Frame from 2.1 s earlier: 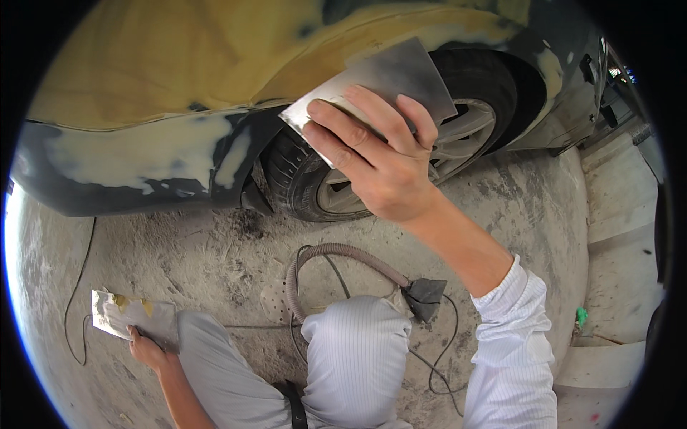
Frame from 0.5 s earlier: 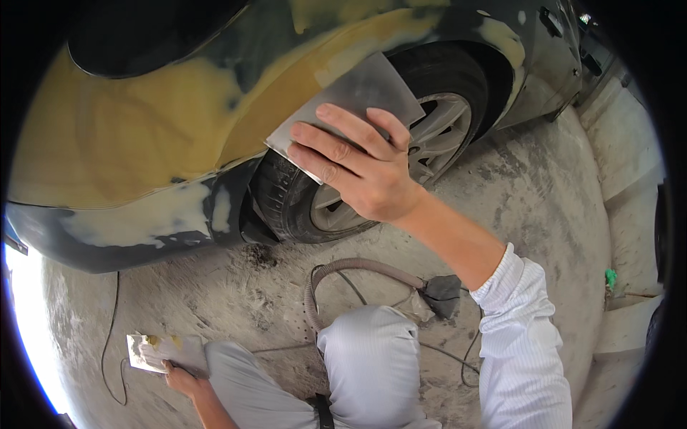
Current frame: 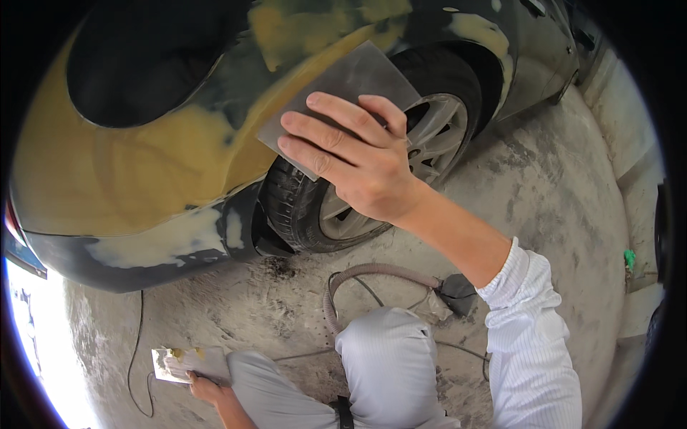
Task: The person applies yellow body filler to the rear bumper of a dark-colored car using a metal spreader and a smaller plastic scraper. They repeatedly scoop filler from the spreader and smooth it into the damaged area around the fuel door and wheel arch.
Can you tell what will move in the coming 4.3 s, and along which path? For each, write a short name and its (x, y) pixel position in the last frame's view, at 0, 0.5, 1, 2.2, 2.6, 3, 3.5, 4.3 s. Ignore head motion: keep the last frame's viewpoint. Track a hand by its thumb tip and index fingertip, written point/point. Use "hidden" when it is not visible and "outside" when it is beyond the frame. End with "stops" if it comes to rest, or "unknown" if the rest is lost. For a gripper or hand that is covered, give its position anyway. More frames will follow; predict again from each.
small rectangular scraper: (339, 109) (360, 86) (385, 97) (415, 89) (412, 59) (435, 48) (448, 67) (454, 38)
large metal spreader plate: (190, 366) (190, 363) (189, 360) (191, 357) (191, 358) (191, 358) (189, 358) (132, 342)
left hand: (184, 369)/(195, 365) (186, 366)/(191, 360) (184, 363)/(194, 359) (185, 358)/(194, 355) (186, 357)/(194, 355) (188, 358)/(189, 354) (183, 355)/(184, 351) (134, 354)/(146, 349)
right hand: (311, 161)/(293, 146) (323, 134)/(308, 122) (351, 135)/(330, 121) (382, 112)/(368, 98) (383, 86)/(368, 71) (413, 69)/(396, 47) (424, 81)/(413, 58) (432, 50)/(424, 29)

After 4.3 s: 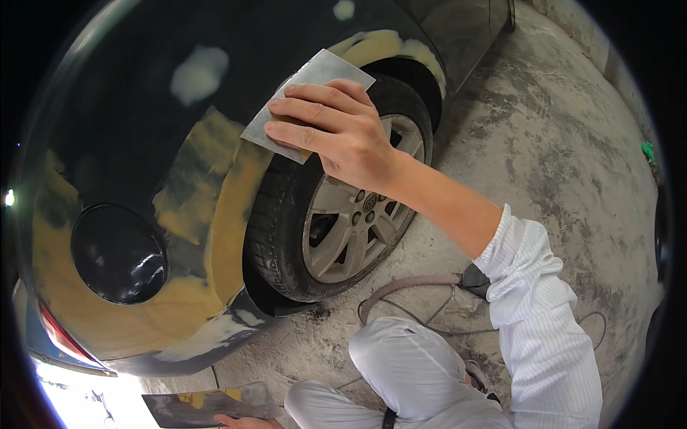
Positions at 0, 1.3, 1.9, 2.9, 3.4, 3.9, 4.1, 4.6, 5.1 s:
small rectangular scraper: (308, 105) (291, 145) (262, 268) (231, 111) (168, 82) (233, 139) (208, 61) (228, 94) (220, 38)
large metal spreader plate: (209, 406) (171, 341) (126, 303) (53, 182) (45, 149) (45, 150) (44, 152) (37, 159) (35, 162)
left hand: (212, 415)/(222, 409) (172, 366)/(181, 346) (143, 336)/(148, 319) unknown
right hand: (299, 130)/(272, 128) (296, 179)/(261, 171) (286, 288)/(241, 279) (232, 150)/(201, 147) (163, 114)/(137, 113) (234, 172)/(199, 174) (215, 91)/(172, 92) (225, 127)/(192, 125) (224, 64)/(183, 64)

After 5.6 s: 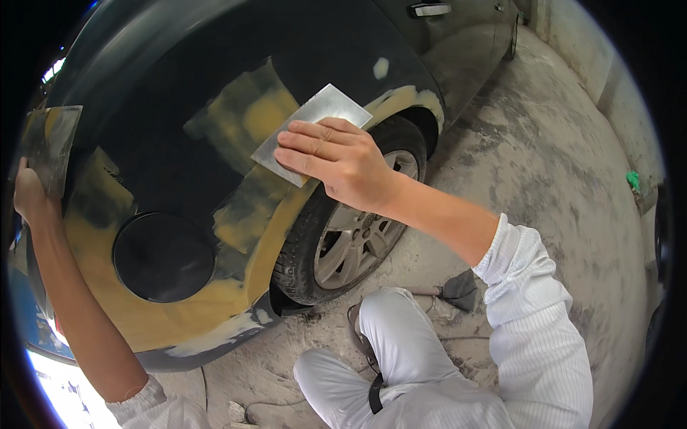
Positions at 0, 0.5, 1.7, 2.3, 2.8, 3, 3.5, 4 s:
small rectangular scraper: (312, 134) (293, 66) (326, 103) (366, 185) (354, 259) (354, 270) (360, 156) (358, 134)
large metal spreader plate: (50, 148) (48, 152) (46, 154) (88, 224) (199, 293) (200, 298) (170, 342) (224, 416)
left hand: (28, 162)/(36, 151) (31, 158)/(37, 154) (30, 160)/(39, 154) (65, 248)/(88, 245) (216, 329)/(220, 309) (229, 335)/(229, 316) (169, 365)/(174, 352) (223, 419)/(230, 416)
right hand: (306, 157)/(281, 152) (286, 88)/(260, 81) (319, 124)/(295, 116) (378, 200)/(362, 179) (381, 270)/(347, 256) (365, 287)/(332, 280) (385, 172)/(358, 154) (352, 156)/(335, 150)

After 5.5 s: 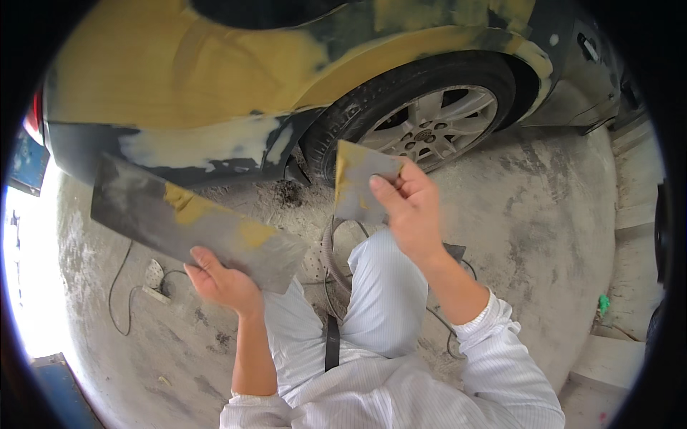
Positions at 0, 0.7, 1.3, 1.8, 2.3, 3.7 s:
small rectangular scraper: (367, 182) (359, 111) (261, 230) (241, 263) (492, 151) (526, 65)
large metal spreader plate: (191, 225) (170, 249) (168, 233) (154, 233) (178, 198) (309, 132)
left hand: (192, 250)/(205, 246) (160, 264)/(170, 255) (171, 257)/(187, 254) (159, 256)/(175, 256) (170, 218)/(182, 208) (337, 164)/(290, 146)
right hand: (380, 178)/(375, 159) (350, 132)/(324, 108) (278, 244)/(241, 233) (262, 263)/(235, 249) (509, 143)/(506, 128) (510, 67)/(511, 55)

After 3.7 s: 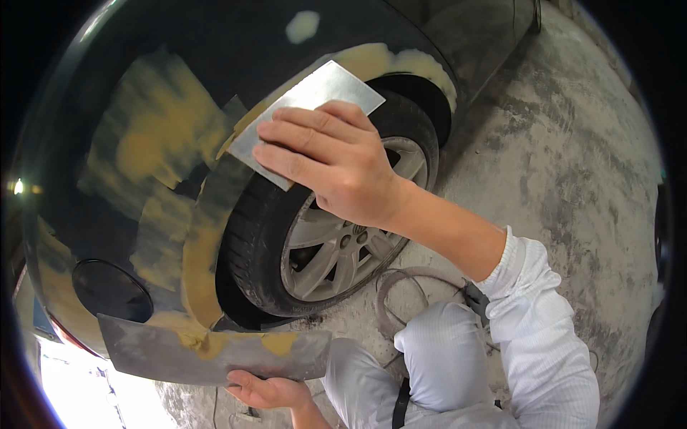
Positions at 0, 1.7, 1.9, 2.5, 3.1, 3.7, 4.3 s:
small rectangular scraper: (307, 122) (339, 88) (349, 117) (367, 113) (379, 103) (392, 104) (404, 98)
large metal spreader plate: (213, 354) (213, 345) (215, 342) (217, 335) (216, 327) (219, 320) (221, 314)
left hand: (226, 377)/(217, 357) (231, 370)/(217, 351) (230, 367)/(218, 347) (233, 363)/(219, 342) (230, 353)/(216, 334) (233, 347)/(222, 328) (237, 342)/(223, 322)
right hand: (292, 158)/(267, 153) (322, 119)/(305, 110) (330, 143)/(310, 137) (350, 136)/(334, 128) (364, 120)/(346, 109) (378, 116)/(362, 101) (390, 109)/(381, 91)

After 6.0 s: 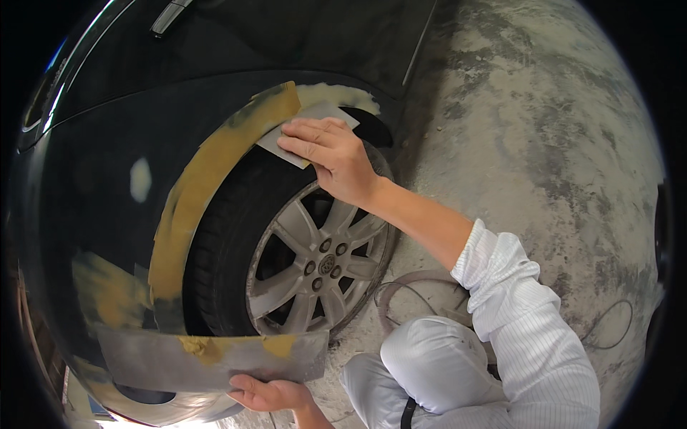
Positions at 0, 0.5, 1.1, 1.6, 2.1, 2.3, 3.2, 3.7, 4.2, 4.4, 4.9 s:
small rectangular scraper: (307, 134) (308, 277) (224, 244) (127, 151) (174, 204) (142, 158) (138, 135) (188, 193) (202, 165) (199, 246) (150, 138)
large metal spreader plate: (213, 359) (204, 293) (175, 330) (188, 363) (198, 357) (199, 364) (204, 368) (206, 359) (188, 349) (166, 313) (149, 355)
left hand: (228, 381)/(219, 364) (247, 335)/(240, 314) (209, 365)/(218, 349) (218, 398)/(217, 378) (227, 394)/(225, 373) (229, 398)/(227, 378) (233, 400)/(231, 381) (234, 393)/(237, 375) (214, 381)/(216, 359) (195, 350)/(201, 329) (162, 384)/(174, 361)
right hand: (309, 147)/(282, 139) (318, 301)/(290, 289) (274, 246)/(222, 242) (143, 164)/(104, 178) (189, 214)/(154, 229) (159, 170)/(123, 180) (154, 139)/(116, 149) (206, 182)/(161, 194) (212, 174)/(173, 180) (227, 249)/(181, 248) (162, 154)/(126, 156)

